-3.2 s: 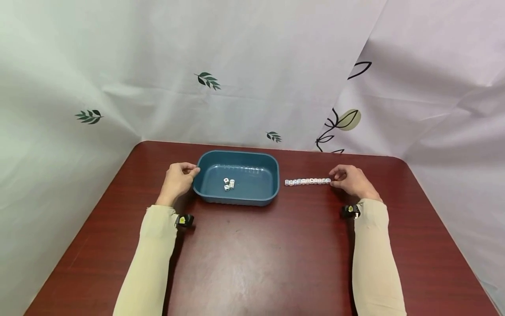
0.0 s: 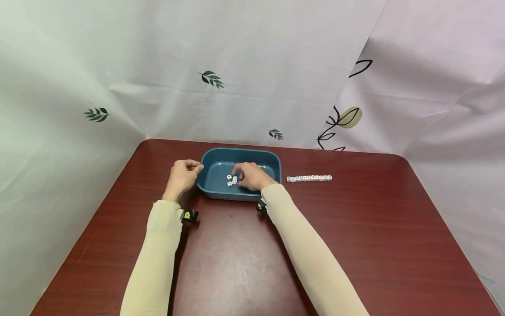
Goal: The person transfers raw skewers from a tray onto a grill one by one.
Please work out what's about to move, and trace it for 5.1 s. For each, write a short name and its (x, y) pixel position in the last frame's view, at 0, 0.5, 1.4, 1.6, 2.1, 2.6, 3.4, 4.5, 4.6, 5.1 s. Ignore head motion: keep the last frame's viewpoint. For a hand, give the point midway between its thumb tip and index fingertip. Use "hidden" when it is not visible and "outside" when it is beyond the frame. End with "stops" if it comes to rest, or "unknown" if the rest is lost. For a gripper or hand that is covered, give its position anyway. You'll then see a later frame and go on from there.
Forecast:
small white die: (235, 178) (237, 180) (238, 176) (239, 175) (252, 168) (271, 166) (304, 164) (338, 173) (338, 175) (335, 177)
right hand: (230, 180) (231, 182) (235, 177) (235, 177) (249, 171) (268, 169) (303, 168) (337, 177) stops

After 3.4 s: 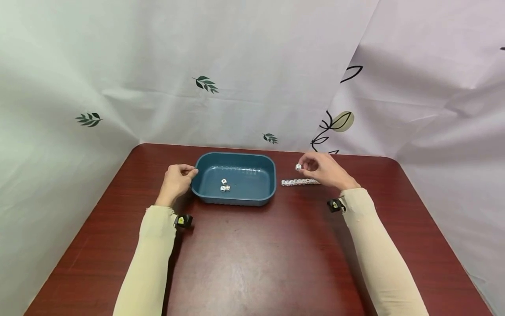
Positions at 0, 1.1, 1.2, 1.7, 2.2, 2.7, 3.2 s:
small white die: (298, 167) (331, 176) (332, 178) (329, 180) (328, 180) (327, 180) hidden
right hand: (297, 171) (331, 180) (333, 181) (329, 183) (327, 183) (329, 180) (316, 173)

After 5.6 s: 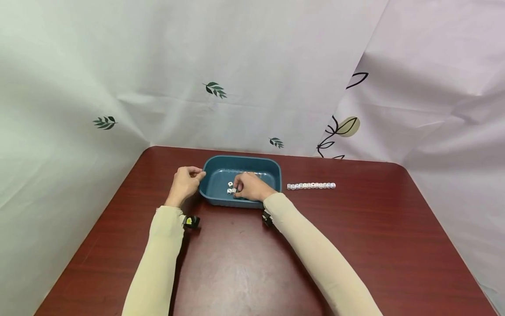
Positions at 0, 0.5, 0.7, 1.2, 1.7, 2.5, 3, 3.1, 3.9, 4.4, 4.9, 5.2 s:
small white die: (234, 190) (234, 190) (236, 187) (245, 184) (256, 183) (276, 178) (294, 175) (298, 175) (326, 176) (338, 176) (338, 182) (337, 184)
right hand: (229, 194) (229, 193) (231, 189) (241, 186) (253, 185) (273, 180) (292, 179) (296, 179) (324, 178) (337, 180) (339, 186) (336, 187)

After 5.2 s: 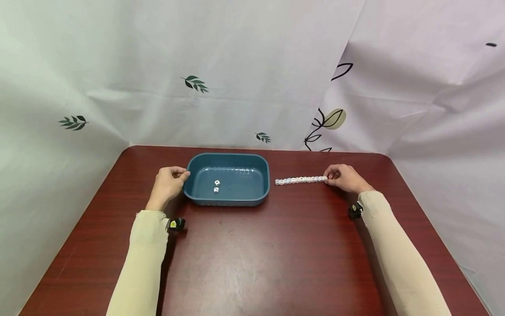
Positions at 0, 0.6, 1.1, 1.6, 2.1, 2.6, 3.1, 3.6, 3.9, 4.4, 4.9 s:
right hand: (324, 181) (321, 175) (299, 169) (275, 168) (253, 170) (230, 175) (216, 181) (212, 183) stops

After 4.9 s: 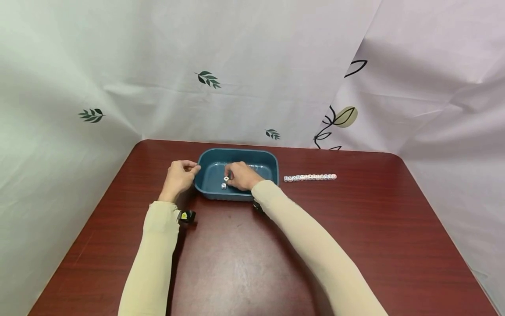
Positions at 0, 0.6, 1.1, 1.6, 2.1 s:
small white die: (226, 178) (231, 177) (236, 172) (251, 169) (267, 167)
right hand: (220, 181) (225, 180) (231, 175) (249, 173) (264, 172)

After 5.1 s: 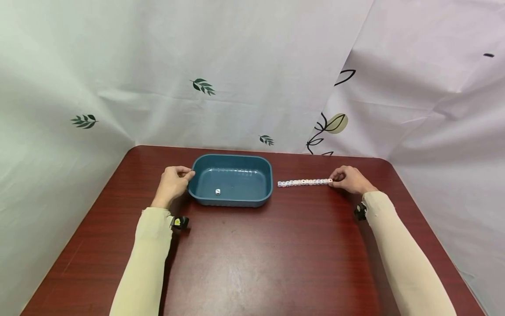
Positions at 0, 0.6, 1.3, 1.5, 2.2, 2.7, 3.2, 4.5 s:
right hand: (328, 184) (328, 179) (304, 172) (293, 173) (262, 176) (239, 181) (221, 188) (214, 194)

